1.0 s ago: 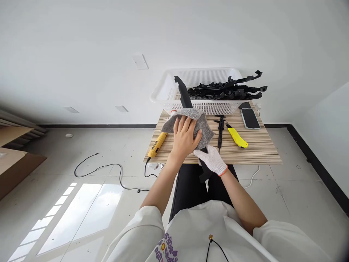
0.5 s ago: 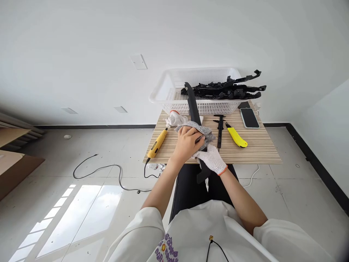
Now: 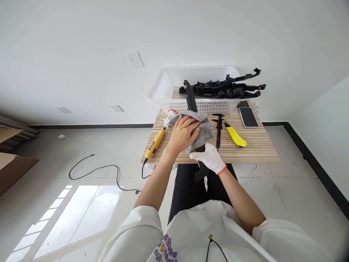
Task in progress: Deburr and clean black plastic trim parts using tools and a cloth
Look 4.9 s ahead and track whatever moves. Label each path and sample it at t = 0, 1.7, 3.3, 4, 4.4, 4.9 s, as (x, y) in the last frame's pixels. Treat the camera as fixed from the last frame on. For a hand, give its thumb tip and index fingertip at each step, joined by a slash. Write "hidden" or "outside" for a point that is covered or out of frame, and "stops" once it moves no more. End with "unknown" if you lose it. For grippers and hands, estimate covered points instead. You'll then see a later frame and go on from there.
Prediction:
long black plastic trim part: (195, 122) (206, 123) hidden (202, 120) (202, 119) (204, 124)
gray cleaning cloth: (193, 128) (196, 157) (196, 153) (198, 162) (202, 163) (196, 164)
left hand: (198, 128)/(202, 122) (202, 165)/(203, 167) (200, 161)/(204, 144) (202, 173)/(206, 156) (200, 169)/(196, 156) (192, 164)/(191, 173)
right hand: (193, 153)/(195, 149) (213, 138)/(201, 141) unknown

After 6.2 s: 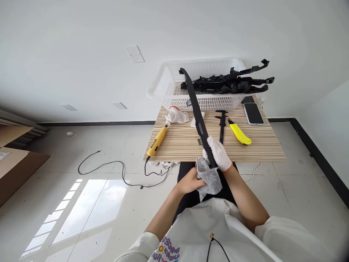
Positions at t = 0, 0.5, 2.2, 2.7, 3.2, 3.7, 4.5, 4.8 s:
long black plastic trim part: (200, 121) (202, 119) (205, 119) (204, 119) (205, 115) (195, 118) stops
gray cleaning cloth: (209, 178) (210, 176) (216, 177) (211, 167) (202, 158) stops
left hand: (213, 182)/(213, 177) (213, 173)/(213, 176) (217, 181)/(219, 178) (213, 171)/(206, 173) (205, 160)/(197, 165) (200, 151)/(194, 160) (204, 154)/(198, 149) (200, 152)/(197, 148)
right hand: (209, 135)/(206, 151) (212, 133)/(209, 148) (214, 133)/(213, 151) (212, 131)/(206, 146) (208, 136)/(204, 138) (204, 139)/(207, 147) (201, 141)/(201, 147) (202, 140)/(200, 149)

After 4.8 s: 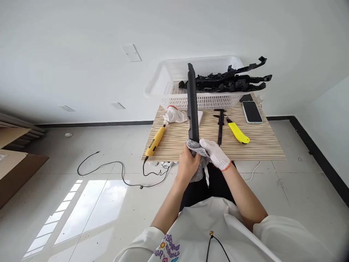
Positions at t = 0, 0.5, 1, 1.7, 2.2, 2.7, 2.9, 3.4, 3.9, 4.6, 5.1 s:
long black plastic trim part: (193, 118) (193, 121) (193, 120) (189, 119) (179, 83) (205, 110) (205, 107) (209, 104) (207, 108) (197, 108) (187, 123)
gray cleaning cloth: (198, 156) (194, 154) (196, 150) (194, 142) (177, 122) (199, 121) (198, 121) (200, 125) (197, 120) (195, 128) (187, 135)
left hand: (199, 152)/(195, 148) (187, 143)/(187, 148) (194, 141)/(195, 139) (191, 130)/(192, 128) (180, 104)/(183, 113) (200, 108)/(197, 108) (200, 110)/(199, 111) (203, 112)/(202, 115) (202, 114)/(193, 111) (196, 119)/(194, 119) (185, 120)/(186, 131)
right hand: (199, 139)/(198, 149) (197, 143)/(200, 151) (195, 152)/(193, 147) (187, 164)/(186, 153) (195, 137)/(189, 131) (203, 133)/(202, 135) (200, 137)/(202, 136) (208, 147)/(211, 137) (199, 134)/(199, 130) (194, 138)/(194, 131) (195, 148)/(193, 142)

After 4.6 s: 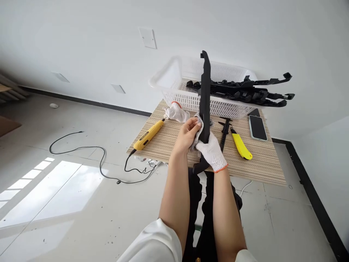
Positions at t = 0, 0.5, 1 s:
long black plastic trim part: (205, 111) (190, 123) (189, 113)
gray cleaning cloth: (197, 131) (188, 137) (183, 127)
left hand: (201, 121)/(199, 121) (190, 119)/(187, 132) (185, 116)/(184, 110)
right hand: (194, 142)/(195, 134) (193, 154)/(192, 146) (192, 154)/(193, 144)

